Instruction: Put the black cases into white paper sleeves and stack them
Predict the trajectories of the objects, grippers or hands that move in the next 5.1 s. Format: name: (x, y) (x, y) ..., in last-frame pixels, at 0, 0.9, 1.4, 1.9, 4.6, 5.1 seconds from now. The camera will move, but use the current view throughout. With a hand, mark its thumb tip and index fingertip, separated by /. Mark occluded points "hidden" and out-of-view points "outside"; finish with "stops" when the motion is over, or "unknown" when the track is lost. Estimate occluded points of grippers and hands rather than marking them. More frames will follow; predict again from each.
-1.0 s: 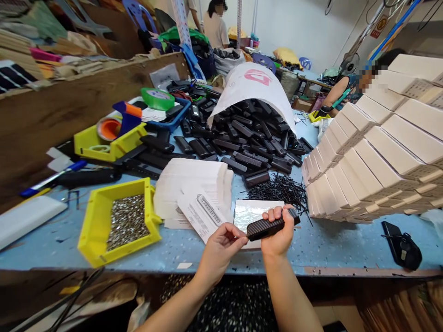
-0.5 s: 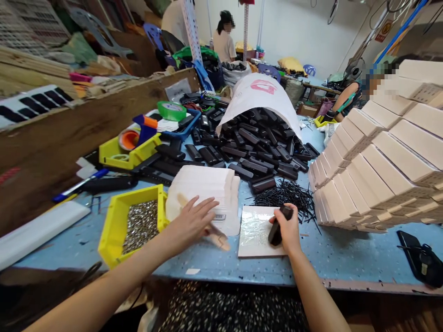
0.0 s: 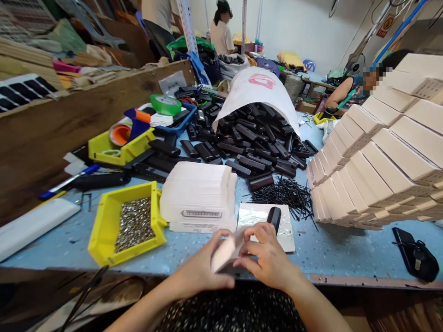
black textured case: (273, 219) (269, 227) (267, 230) (226, 249) hidden hidden
white paper sleeve: (227, 251) (211, 263) (236, 231) (228, 253) outside hidden
left hand: (234, 274)/(235, 239) (219, 239)/(210, 214) (223, 233)/(229, 228) (233, 251)/(225, 228) unknown
right hand: (232, 259)/(235, 258) (262, 243)/(247, 231) (241, 247)/(274, 224) (298, 214)/(294, 215) outside unknown

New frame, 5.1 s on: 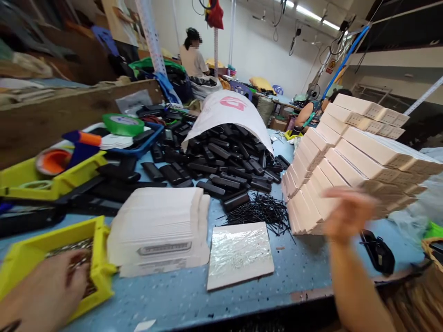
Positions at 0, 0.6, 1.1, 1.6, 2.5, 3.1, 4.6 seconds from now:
black textured case: (237, 202) (260, 202) (250, 249) (251, 250) (246, 240) (246, 240) (182, 269)
white paper sleeve: (165, 254) (165, 254) (165, 254) (165, 254) (188, 276) (207, 279) (187, 274)

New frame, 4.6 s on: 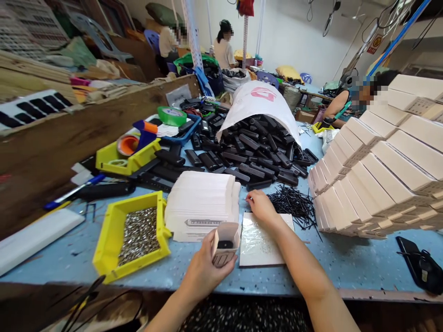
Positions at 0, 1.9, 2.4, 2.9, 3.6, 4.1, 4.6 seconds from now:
white paper sleeve: (225, 249) outside outside hidden hidden hidden hidden
black textured case: (260, 184) (260, 184) (260, 184) (281, 197) (283, 236) (283, 235) (275, 239)
left hand: (232, 251)/(221, 227) (261, 252)/(273, 246) (137, 238)/(145, 240) (147, 234)/(152, 236) (259, 246)/(254, 246) (257, 247)/(254, 247) (256, 249)/(245, 250)
right hand: (249, 198)/(246, 199) outside (272, 206)/(267, 199) (289, 193)/(285, 188) (299, 221)/(291, 222) (299, 222)/(293, 224) (290, 223)/(285, 227)

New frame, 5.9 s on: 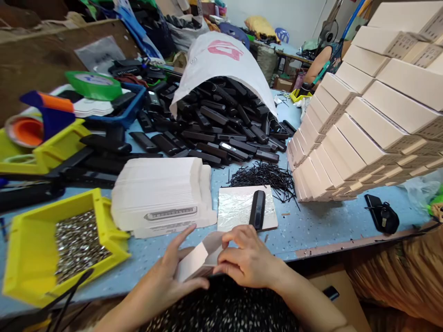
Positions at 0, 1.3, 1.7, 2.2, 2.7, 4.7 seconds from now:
black textured case: (258, 209) (246, 232) (218, 238) (231, 230) (228, 230) hidden
white paper sleeve: (201, 257) (210, 240) (214, 249) (226, 234) (226, 232) outside
black textured case: hidden (267, 155) (267, 155) (267, 155) (267, 155) (277, 156)
small black hex key: hidden hidden (279, 194) (240, 217) (240, 226) hidden
left hand: (201, 279)/(195, 235) (201, 234)/(212, 229) (223, 251)/(211, 227) (231, 243)/(225, 212) (228, 243)/(218, 211) (116, 234)/(122, 238)
right hand: (212, 269)/(218, 266) (228, 257)/(253, 223) (273, 197)/(267, 197) (239, 222)/(239, 212) (246, 218)/(243, 223) (271, 165)/(272, 154)

